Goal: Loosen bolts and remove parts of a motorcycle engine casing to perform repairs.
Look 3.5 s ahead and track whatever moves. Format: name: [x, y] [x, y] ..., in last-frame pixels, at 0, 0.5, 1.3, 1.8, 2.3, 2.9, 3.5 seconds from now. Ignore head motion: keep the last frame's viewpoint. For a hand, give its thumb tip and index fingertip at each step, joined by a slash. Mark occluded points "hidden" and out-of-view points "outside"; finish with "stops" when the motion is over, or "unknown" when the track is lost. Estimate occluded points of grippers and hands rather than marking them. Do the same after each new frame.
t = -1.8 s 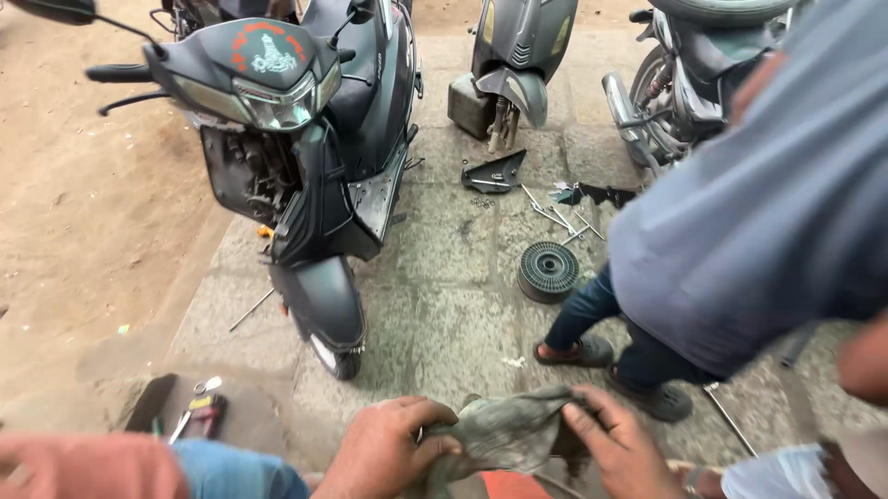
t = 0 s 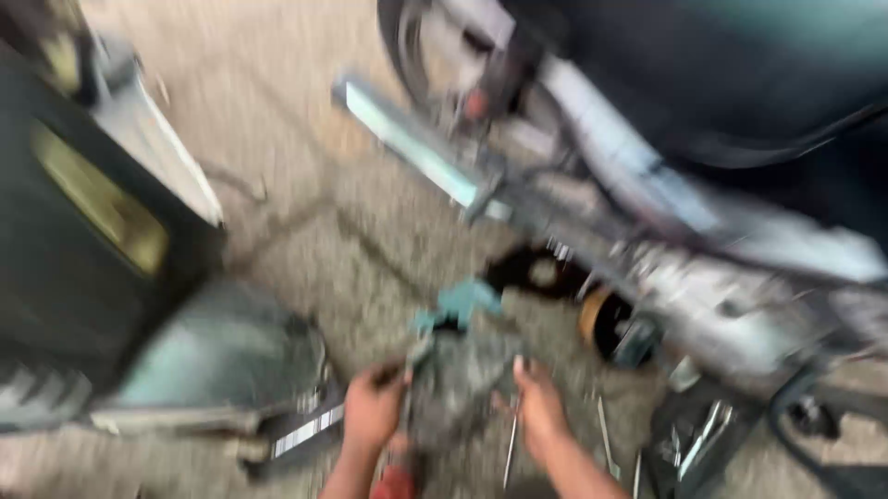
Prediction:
grey cloth rag: [462, 381] [423, 228] [440, 302] hidden hidden hidden [555, 221]
left hand: [402, 378]/[394, 365] [478, 343]/[480, 321] [464, 157]/[467, 123] [448, 165]/[449, 149] [442, 166]/[455, 155] [455, 161]/[454, 166] [459, 163]/[488, 146]

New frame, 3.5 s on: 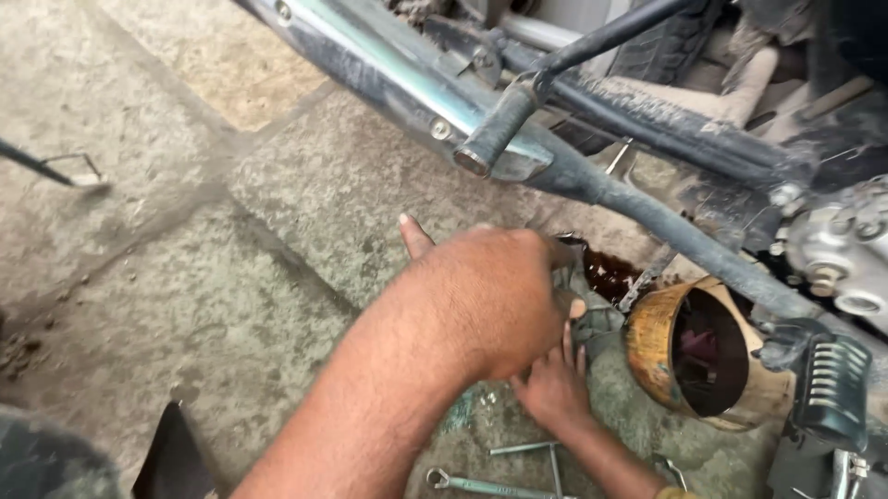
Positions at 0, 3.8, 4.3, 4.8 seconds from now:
grey cloth rag: [590, 305] [748, 412] stops
left hand: [549, 327]/[566, 281] outside unknown
right hand: [513, 366]/[544, 317] [548, 473]/[545, 472] unknown

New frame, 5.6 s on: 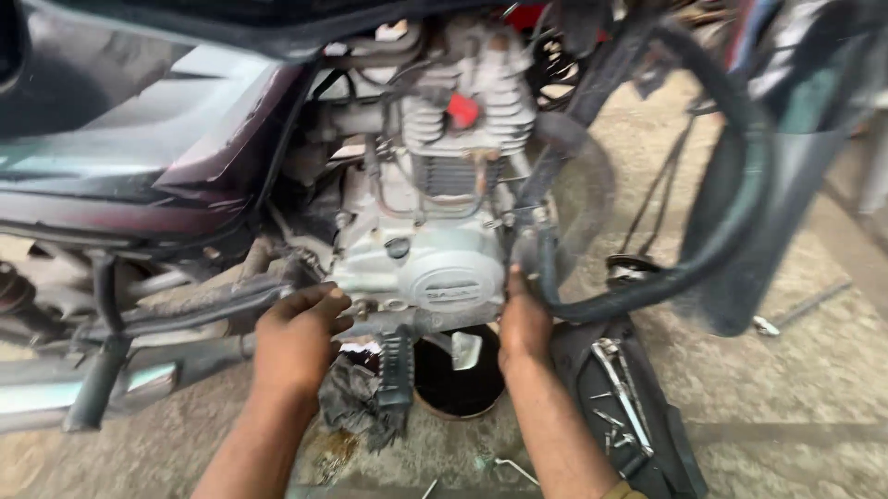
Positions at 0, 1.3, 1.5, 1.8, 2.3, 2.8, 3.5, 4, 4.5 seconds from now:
pair of steel ring spanners: hidden hidden hidden outside outside outside outside [547, 480] [611, 459]
left hand: [339, 298]/[340, 294] [355, 308]/[363, 304] [360, 305]/[367, 303] [291, 332]/[307, 330] outside outside outside [127, 424]/[127, 385] [313, 319]/[304, 304]
right hand: [513, 272]/[506, 273] [514, 259]/[506, 260] [518, 266]/[517, 256] [422, 482]/[426, 470] outside outside outside outside [561, 461]/[576, 454]

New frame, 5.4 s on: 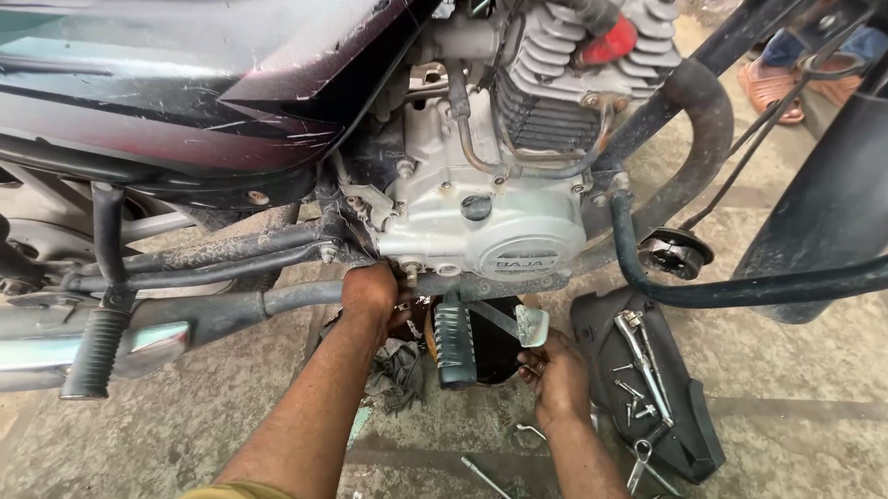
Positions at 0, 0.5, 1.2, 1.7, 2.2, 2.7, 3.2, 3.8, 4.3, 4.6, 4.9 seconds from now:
round yellow oil drain container: [479, 341] [474, 337] [472, 335] [486, 330] [474, 326] [470, 321] [467, 330] stops
left hand: [387, 267]/[400, 272] [389, 270]/[403, 279] [402, 279]/[415, 274] [408, 278]/[407, 283] [397, 283]/[394, 289] [394, 280]/[387, 282] [399, 274]/[398, 279] [418, 273]/[406, 278] [417, 293]/[398, 276] [439, 288]/[411, 286] [422, 283]/[411, 287]
right hand: [544, 335]/[534, 332] [518, 354]/[513, 352] [501, 358]/[499, 353] [525, 360]/[519, 361] [537, 331]/[524, 338] [530, 332]/[527, 333] [558, 352]/[555, 352] [559, 386]/[558, 383] [564, 397]/[565, 392] [564, 399]/[564, 392] [567, 369]/[565, 360]

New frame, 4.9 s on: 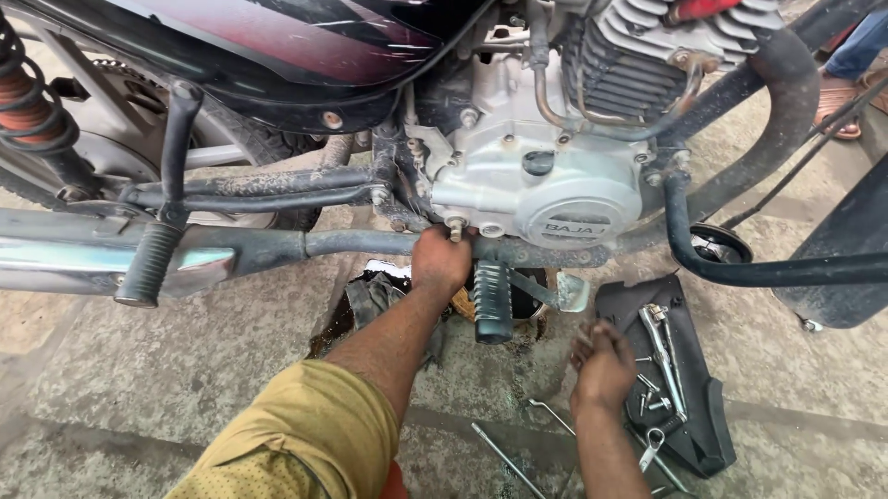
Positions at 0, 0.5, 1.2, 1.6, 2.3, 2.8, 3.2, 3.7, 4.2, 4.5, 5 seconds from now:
left hand: [470, 233]/[457, 238] [470, 236]/[447, 241] [467, 237]/[448, 239] [469, 242]/[450, 240] [467, 238]/[450, 242] [461, 242]/[446, 248] [465, 234]/[446, 243] [467, 236]/[451, 241] [461, 252]/[444, 250] [461, 255]/[444, 241] [468, 257]/[448, 246]
right hand: [598, 334]/[597, 326] [610, 275]/[609, 265] [623, 211]/[612, 215] [634, 212]/[612, 213] [625, 221]/[612, 220] [619, 220]/[605, 222] [625, 220]/[609, 220] [625, 222]/[609, 231] [625, 231]/[609, 232] [627, 235]/[618, 228] [626, 236]/[611, 237]

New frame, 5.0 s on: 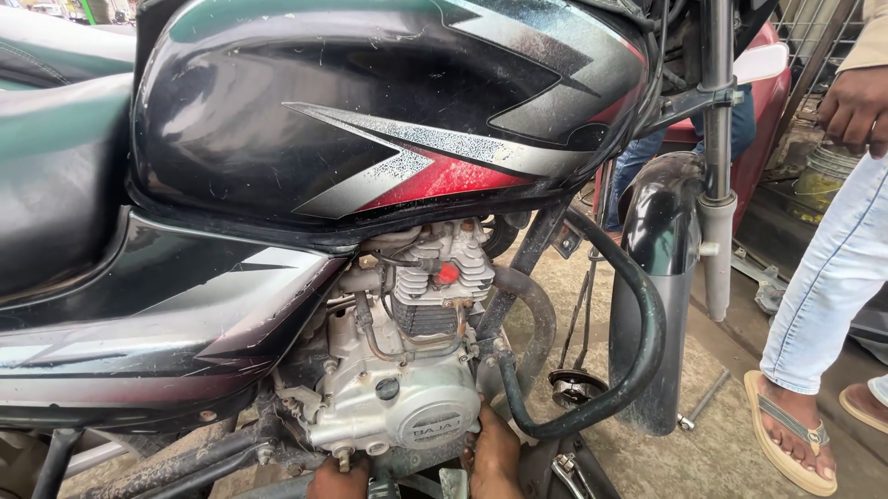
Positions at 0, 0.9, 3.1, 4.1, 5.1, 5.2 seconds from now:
right hand: [482, 404]/[473, 406] [483, 402]/[473, 399] [483, 391]/[479, 387] [474, 396]/[473, 395] [477, 395]/[468, 380] [476, 393]/[466, 381]

